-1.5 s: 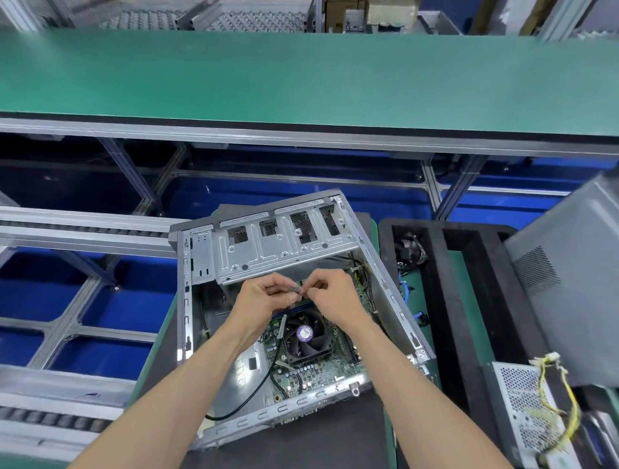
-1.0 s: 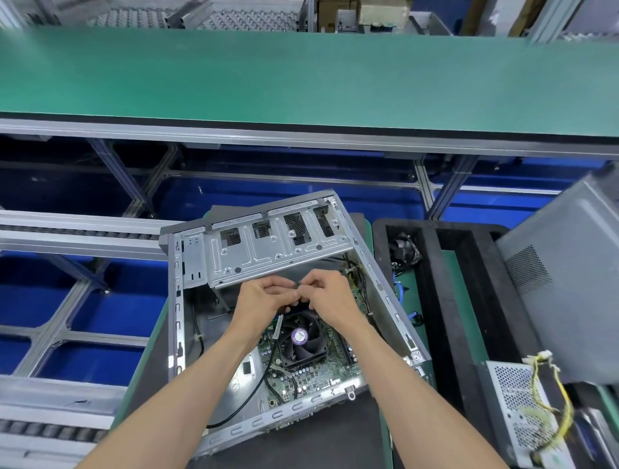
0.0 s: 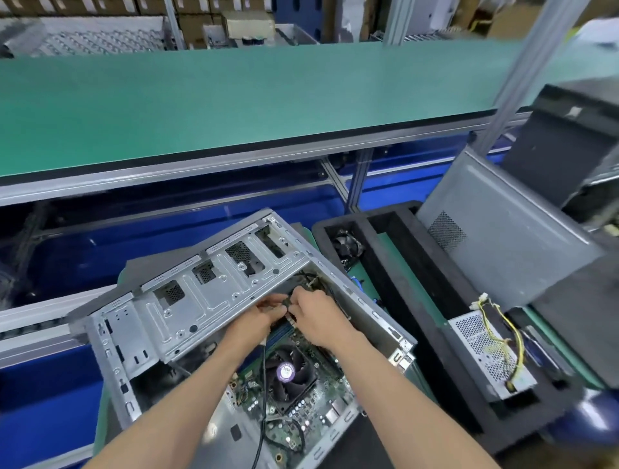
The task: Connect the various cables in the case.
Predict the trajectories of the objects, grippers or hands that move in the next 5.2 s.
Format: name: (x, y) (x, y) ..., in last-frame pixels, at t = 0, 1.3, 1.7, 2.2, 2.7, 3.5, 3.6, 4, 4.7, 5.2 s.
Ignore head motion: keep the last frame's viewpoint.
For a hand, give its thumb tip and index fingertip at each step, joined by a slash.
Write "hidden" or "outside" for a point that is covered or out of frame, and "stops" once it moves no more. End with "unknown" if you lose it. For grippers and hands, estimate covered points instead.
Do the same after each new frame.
black cable with connectors: (264, 401) (306, 425) (309, 422) (308, 420) (309, 419) (310, 416) (310, 417) (310, 419) (305, 415) (295, 409)
left hand: (284, 305)/(288, 297) (286, 311)/(292, 293) (294, 315)/(300, 304) (288, 315)/(289, 298) (289, 304)/(284, 305) (290, 306)/(289, 299) (290, 306)/(290, 299) (292, 309)/(291, 299) (296, 294)/(296, 289) (286, 287)/(286, 285)
right hand: (295, 304)/(298, 303) (304, 307)/(301, 317) (308, 313)/(301, 318) (301, 307)/(300, 311) (314, 317)/(308, 284) (313, 319)/(304, 289) (314, 319)/(305, 290) (308, 312)/(302, 294) (303, 306)/(305, 305) (290, 299)/(304, 315)

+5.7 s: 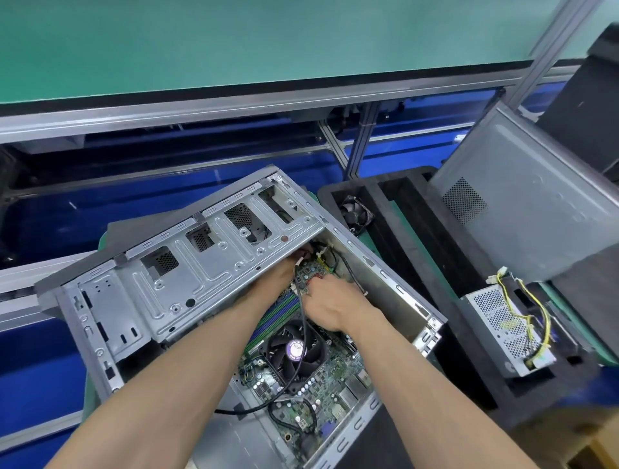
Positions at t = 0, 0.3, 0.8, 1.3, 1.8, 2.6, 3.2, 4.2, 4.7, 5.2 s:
black cable with connectors: (295, 374) (292, 376) (289, 376) (289, 376) (289, 376) (286, 374) (286, 372) (277, 364) stops
left hand: (300, 257)/(313, 249) (299, 249)/(302, 239) (305, 254)/(314, 246) (298, 255)/(303, 245) (309, 251)/(303, 246) (307, 254)/(318, 256) (302, 253)/(317, 255) (302, 257)/(301, 265) (305, 255)/(309, 252) (295, 257)/(298, 240)

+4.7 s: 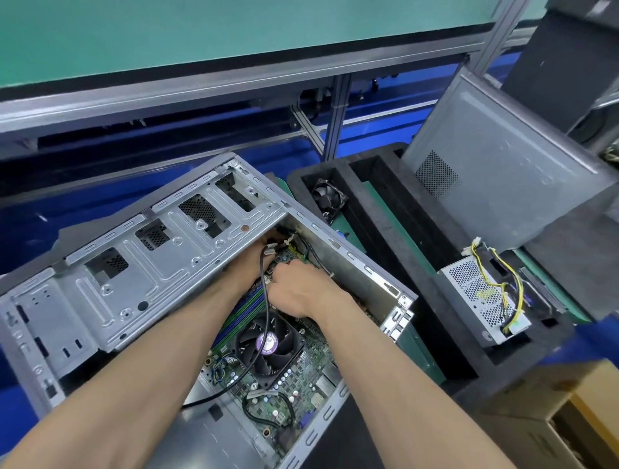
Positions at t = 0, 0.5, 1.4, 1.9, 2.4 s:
left hand: (275, 244)/(280, 241) (265, 248)/(268, 229) (274, 247)/(279, 247) (268, 256)/(276, 237) (261, 267)/(276, 240)

